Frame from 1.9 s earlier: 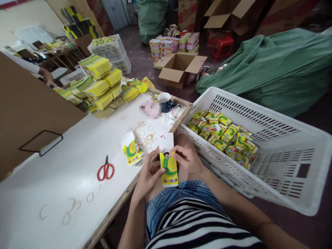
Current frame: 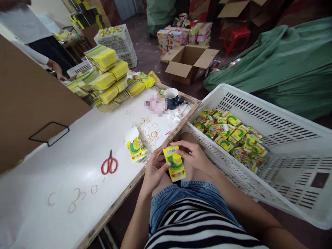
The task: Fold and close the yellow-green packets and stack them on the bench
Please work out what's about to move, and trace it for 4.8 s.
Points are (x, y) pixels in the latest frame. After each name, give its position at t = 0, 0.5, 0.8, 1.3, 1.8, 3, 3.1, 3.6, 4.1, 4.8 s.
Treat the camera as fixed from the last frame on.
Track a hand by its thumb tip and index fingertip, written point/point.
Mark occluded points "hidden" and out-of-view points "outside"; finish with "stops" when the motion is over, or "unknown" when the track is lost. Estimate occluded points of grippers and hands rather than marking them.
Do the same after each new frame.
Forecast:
yellow-green packet: (175, 163) (242, 128) hidden hidden hidden hidden hidden hidden hidden hidden
yellow-green packet: (135, 146) (133, 149) (132, 148) (137, 137) (164, 145) (172, 163) (171, 164) (170, 164) (169, 163) (172, 175)
large white plastic basket: (258, 150) (258, 150) (258, 147) (262, 140) (271, 146) (246, 151) stops
left hand: (173, 164)/(167, 148) (137, 156)/(127, 152) (132, 155)/(127, 154) (136, 148)/(126, 150) (162, 153)/(152, 149) (165, 158)/(167, 153) (164, 159)/(166, 152) (162, 160)/(167, 156) (165, 160)/(153, 147) (167, 169)/(160, 158)
right hand: (176, 152)/(171, 146) (209, 138)/(210, 135) (222, 153)/(221, 151) (234, 157)/(227, 151) (227, 154)/(225, 146) (174, 154)/(176, 140) (174, 152)/(174, 140) (171, 155)/(170, 143) (172, 153)/(172, 146) (172, 157)/(170, 155)

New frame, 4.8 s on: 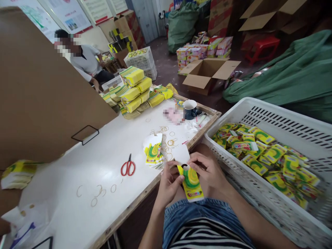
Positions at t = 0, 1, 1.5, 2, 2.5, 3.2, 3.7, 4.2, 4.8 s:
yellow-green packet: (191, 181) (187, 172) (191, 173) hidden hidden hidden hidden hidden hidden
yellow-green packet: (153, 151) (153, 151) (153, 151) (152, 153) (183, 162) (186, 169) (183, 168) (185, 170) (188, 177)
left hand: (185, 176)/(178, 164) (184, 170)/(181, 159) (187, 168)/(182, 158) (151, 162)/(149, 158) (180, 173)/(181, 172) (182, 166)/(182, 159) (180, 163)/(180, 161) (183, 172)/(174, 155) (187, 180)/(180, 160)
right hand: (190, 164)/(188, 163) (189, 167)/(185, 156) (194, 165)/(191, 158) (205, 157)/(203, 151) (182, 167)/(183, 153) (187, 164)/(186, 165) (186, 165)/(187, 170) (190, 165)/(189, 153) (191, 164)/(187, 154)

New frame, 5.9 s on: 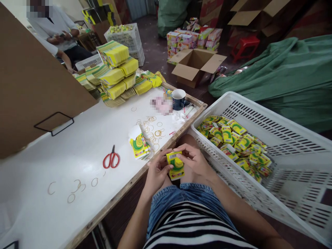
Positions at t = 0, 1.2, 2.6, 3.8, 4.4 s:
yellow-green packet: (138, 144) (157, 158) (170, 165) (169, 165) (172, 167)
left hand: (176, 165)/(173, 151) (151, 166)/(151, 171) (167, 167)/(159, 151) (167, 167)/(165, 151) (169, 166)/(166, 151)
right hand: (179, 155)/(174, 152) (157, 162)/(151, 150) (175, 159)/(172, 149) (172, 160)/(168, 150) (175, 156)/(169, 149)

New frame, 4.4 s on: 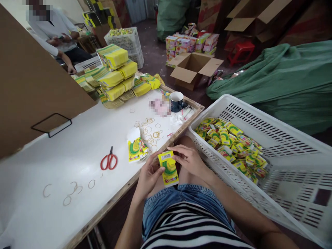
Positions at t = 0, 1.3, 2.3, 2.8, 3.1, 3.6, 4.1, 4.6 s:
yellow-green packet: (135, 148) (167, 164) (168, 176) (170, 180) (169, 174) (171, 170) hidden hidden
yellow-green packet: hidden (135, 149) (135, 149) (135, 149) (135, 149) (135, 149) (135, 146) (160, 154)
left hand: (167, 168)/(163, 152) (165, 170)/(170, 162) (164, 173)/(162, 159) (167, 179)/(164, 161) (166, 173)/(164, 160) (169, 169)/(166, 155) (145, 152)/(133, 145) (153, 162)/(154, 158)
right hand: (172, 157)/(166, 151) (165, 162)/(166, 155) (170, 162)/(166, 159) (175, 163)/(170, 158) (171, 167)/(166, 158) (173, 163)/(170, 154) (204, 143)/(207, 137) (164, 160)/(161, 148)

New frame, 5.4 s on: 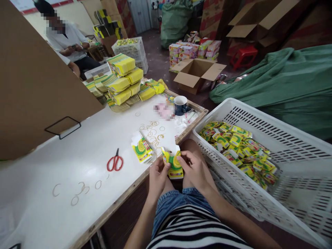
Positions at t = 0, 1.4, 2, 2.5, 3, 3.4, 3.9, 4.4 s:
yellow-green packet: (174, 163) (178, 170) (192, 152) hidden hidden hidden hidden hidden
yellow-green packet: (142, 149) (142, 149) (142, 149) (141, 149) (163, 161) (172, 173) (172, 167) (177, 178)
left hand: (171, 164)/(168, 157) (176, 170)/(174, 156) (168, 159)/(161, 148) (141, 156)/(137, 156) (164, 173)/(162, 178) (172, 178)/(179, 169) (171, 169)/(164, 157) (175, 179)/(169, 160)
right hand: (178, 158)/(177, 156) (179, 165)/(176, 155) (196, 151)/(196, 149) (183, 156)/(182, 154) (168, 169)/(163, 156) (171, 169)/(172, 162) (177, 162)/(177, 153) (179, 162)/(178, 163)

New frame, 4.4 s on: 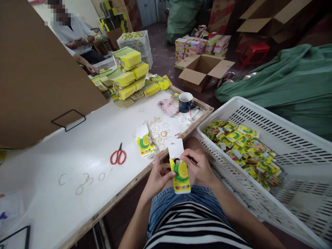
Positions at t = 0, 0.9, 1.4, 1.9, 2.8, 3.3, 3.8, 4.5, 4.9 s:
yellow-green packet: (145, 142) (145, 142) (143, 143) (172, 154) (176, 161) (179, 170) (177, 166) (177, 166) hidden
left hand: (177, 174)/(172, 156) (177, 166)/(173, 153) (146, 150)/(135, 144) (173, 165)/(174, 159) (172, 161)/(163, 147) (176, 170)/(169, 152) (176, 165)/(174, 151) (175, 163)/(172, 152) (145, 151)/(135, 145)
right hand: (182, 158)/(181, 159) (180, 158)/(176, 152) (207, 144)/(209, 138) (175, 157)/(175, 145) (180, 154)/(180, 144) (181, 154)/(178, 149) (178, 159)/(176, 151) (181, 156)/(177, 151) (202, 144)/(204, 138)

